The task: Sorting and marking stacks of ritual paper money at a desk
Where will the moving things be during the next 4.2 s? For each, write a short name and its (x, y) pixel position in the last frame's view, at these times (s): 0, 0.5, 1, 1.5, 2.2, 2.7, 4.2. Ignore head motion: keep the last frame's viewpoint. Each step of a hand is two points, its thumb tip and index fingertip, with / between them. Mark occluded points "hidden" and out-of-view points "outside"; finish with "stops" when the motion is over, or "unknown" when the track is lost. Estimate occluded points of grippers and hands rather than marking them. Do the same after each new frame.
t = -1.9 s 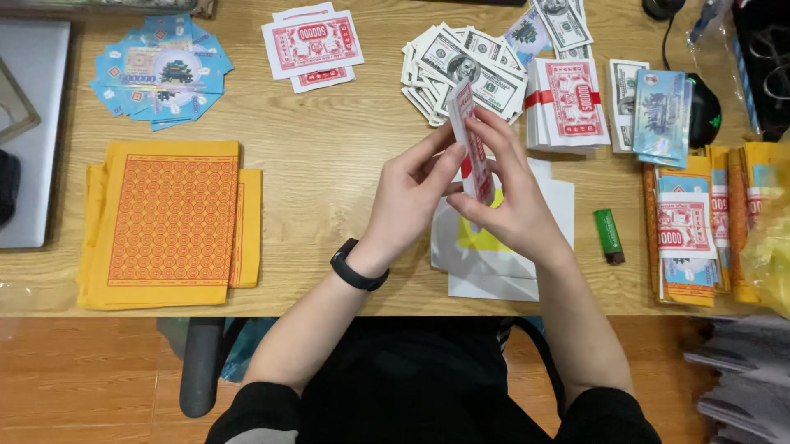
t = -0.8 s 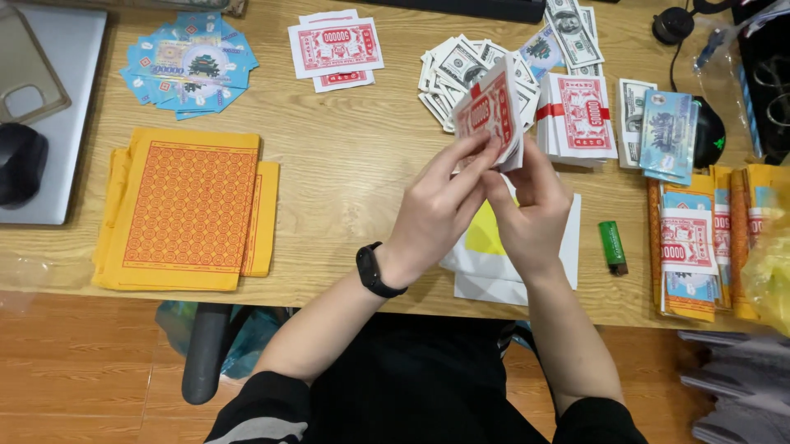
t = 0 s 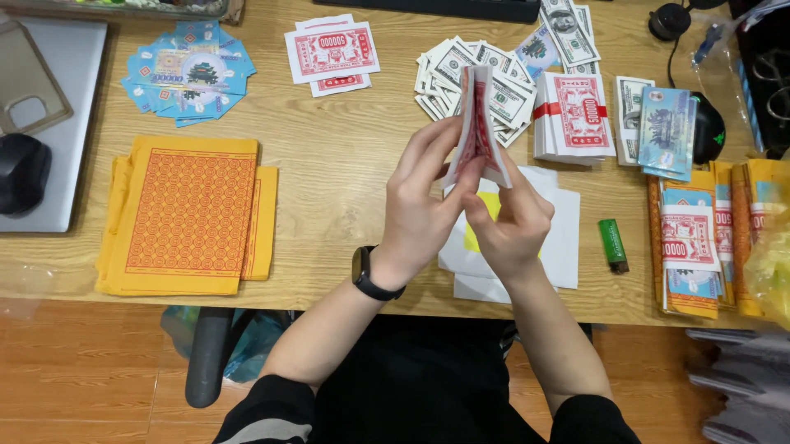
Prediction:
green lighter: (612, 245) (612, 245) (612, 245) (612, 245) (612, 245) (612, 245) (421, 209)
stack of red-and-white ritual notes: (470, 126) (475, 136) (426, 156) (395, 183) (426, 187) (428, 223) (408, 199)
red-banded bundle of ritual notes: (490, 130) (491, 173) (529, 152) (600, 103) (584, 117) stops
left hand: (474, 161)/(460, 118) (466, 164)/(477, 125) (428, 143)/(443, 149) (363, 184)/(361, 176) (401, 165)/(379, 138) (405, 203)/(451, 177) (372, 150)/(444, 128)
right hand: (469, 190)/(495, 151) (474, 156)/(487, 121) (533, 155)/(527, 152) (613, 132)/(591, 99) (449, 207)/(442, 190) (637, 216)/(631, 207) (427, 219)/(429, 185)

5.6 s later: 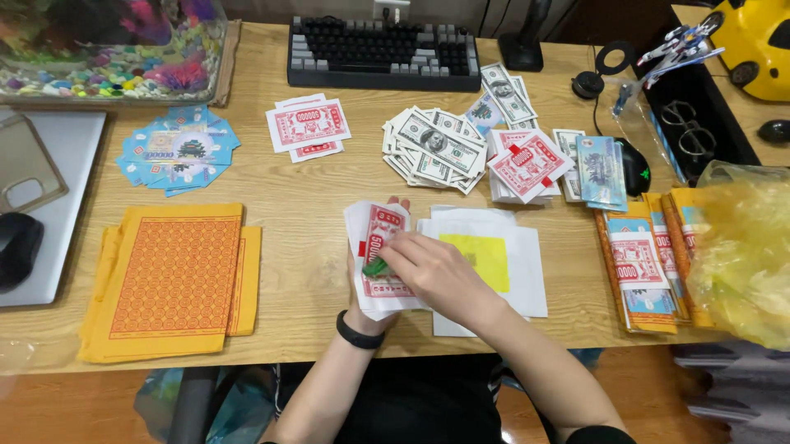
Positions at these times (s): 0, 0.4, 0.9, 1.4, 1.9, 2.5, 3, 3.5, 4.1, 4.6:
green lighter: (377, 264) (386, 256) (363, 295) (376, 264) (379, 297) (398, 269) (386, 288) (397, 269) (377, 280) (390, 257)
stack of red-and-white ritual notes: (380, 253) (373, 273) (370, 272) (375, 274) (384, 264) (390, 253) stops
left hand: (341, 224)/(393, 205) (340, 224)/(379, 194) (332, 233)/(375, 204) (331, 237)/(381, 206) (347, 232)/(386, 199) (352, 229)/(399, 222) (358, 234)/(399, 207) (351, 233)/(386, 192) (354, 245)/(395, 221) (355, 251)/(400, 229)
right hand: (391, 258)/(383, 253) (392, 261)/(384, 243) (381, 289)/(370, 283) (381, 275)/(373, 254) (385, 288)/(382, 283) (401, 273)/(398, 260) (400, 274)/(387, 273) (401, 268)/(405, 252) (398, 272)/(389, 266) (393, 263)/(392, 246)

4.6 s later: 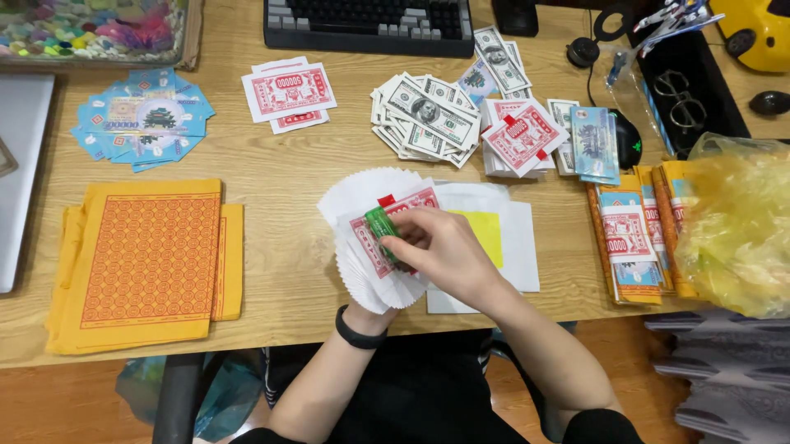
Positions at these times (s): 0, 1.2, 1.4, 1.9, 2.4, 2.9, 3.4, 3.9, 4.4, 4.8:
green lighter: (386, 237) (393, 270) (372, 265) (390, 272) (402, 223) (564, 213) (557, 236) stops
stack of red-and-white ritual notes: (383, 237) (372, 236) (374, 241) (377, 234) (405, 218) (342, 251) (319, 268) (310, 264) (313, 262) (319, 257)
left hand: (346, 229)/(392, 206) (332, 215)/(376, 199) (329, 207)/(375, 189) (349, 213)/(409, 204) (400, 239)/(393, 207) (331, 226)/(330, 182) (320, 245)/(328, 196) (304, 255)/(286, 189) (332, 264)/(339, 247) (342, 279)/(344, 269)
right hand: (389, 243)/(388, 224) (419, 265)/(396, 253) (391, 258)/(379, 251) (394, 280)/(390, 264) (400, 232)/(406, 215) (562, 212)/(570, 220) (561, 206)/(577, 198) (395, 237)/(388, 226) (358, 247)/(354, 211) (349, 242)/(350, 205)

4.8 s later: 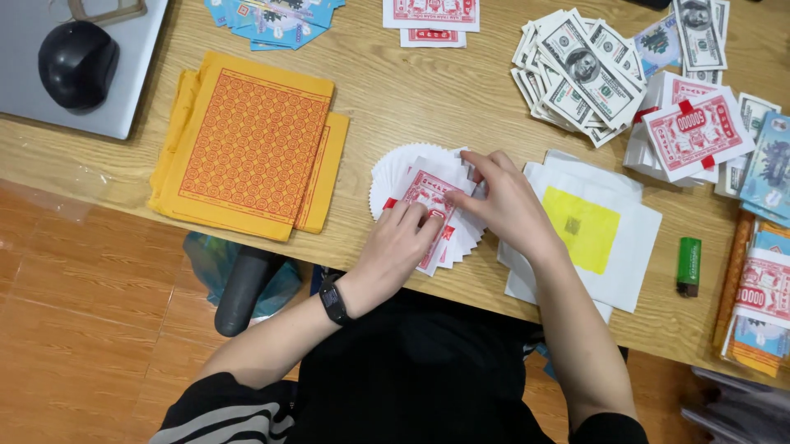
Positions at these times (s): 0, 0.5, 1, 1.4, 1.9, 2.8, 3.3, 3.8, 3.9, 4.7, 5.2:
thin batch of red notes with red band: hidden hidden hidden (431, 194) (457, 235) (471, 181) (427, 115) outside outside outside outside
left hand: (428, 232)/(436, 223) (428, 231)/(437, 224) (430, 237)/(437, 223) (429, 228)/(435, 220) (444, 248)/(478, 190) (433, 195)/(447, 167) (403, 122)/(393, 108) (426, 187)/(429, 164) (424, 196)/(429, 177) (435, 223)/(438, 222) (433, 222)/(436, 222)
right hand: (452, 197)/(464, 157) (443, 180)/(452, 149) (447, 161)/(448, 151) (450, 193)/(451, 140) (485, 208)/(504, 137) (504, 177)/(493, 166) (480, 154)/(477, 148) (474, 24)/(475, 32) (464, 18)/(467, 24) (492, 140)/(483, 131) (489, 170)/(475, 152)

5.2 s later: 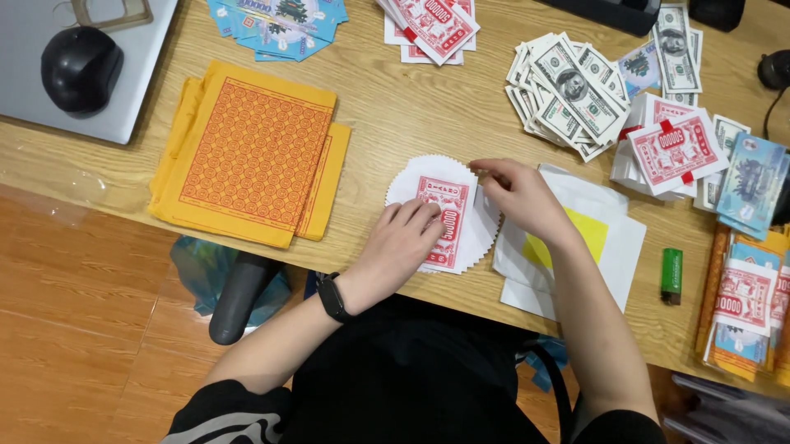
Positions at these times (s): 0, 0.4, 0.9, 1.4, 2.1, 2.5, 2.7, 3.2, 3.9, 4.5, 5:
thin batch of red-and-white notes: hidden hidden hidden hidden (453, 214) (474, 228) (481, 231) (495, 208) (490, 196) (436, 68) (423, 3)
left hand: (432, 231)/(435, 232) (431, 229)/(436, 232) (431, 230)/(437, 231) (432, 230)/(438, 231) (419, 212)/(409, 193) (448, 176)/(453, 165) (452, 178)/(459, 169) (460, 195)/(463, 186) (444, 200)/(452, 185) (355, 140)/(331, 93) (394, 157)/(395, 131)
right hand: (485, 182)/(471, 165) (483, 175)/(467, 164) (460, 185)/(463, 156) (462, 177)/(465, 162) (477, 176)/(486, 147) (507, 192)/(518, 160) (515, 193)/(525, 161) (525, 186)/(537, 153) (489, 195)/(496, 172) (454, 114)/(449, 114) (445, 31)/(435, 52)

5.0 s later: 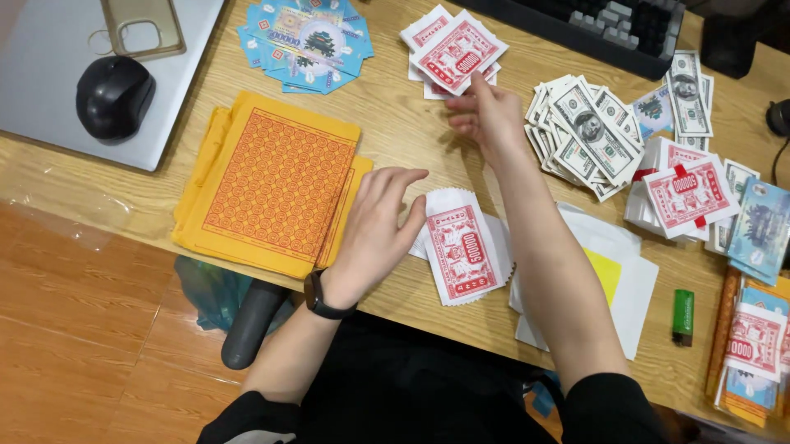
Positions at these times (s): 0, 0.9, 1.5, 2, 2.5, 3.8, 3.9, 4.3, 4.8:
stack of red-and-white ritual notes: (460, 249) (456, 233) (512, 233) (579, 276) (584, 299) (585, 312) stops
thin batch of red-and-white notes: (458, 53) (491, 79) stops
left hand: (423, 199)/(425, 173) (473, 302)/(479, 279) (485, 286)/(493, 269) (573, 271)/(580, 239) (581, 271)/(595, 254) (609, 312)/(624, 275) (608, 315)/(623, 272) (602, 313)/(618, 280) (593, 298)/(606, 269)
right hand: (472, 74)/(460, 90) (466, 245)/(487, 222) (516, 242)/(530, 247) (585, 291)/(599, 268) (578, 301)/(594, 270) (575, 310)/(583, 276) stops

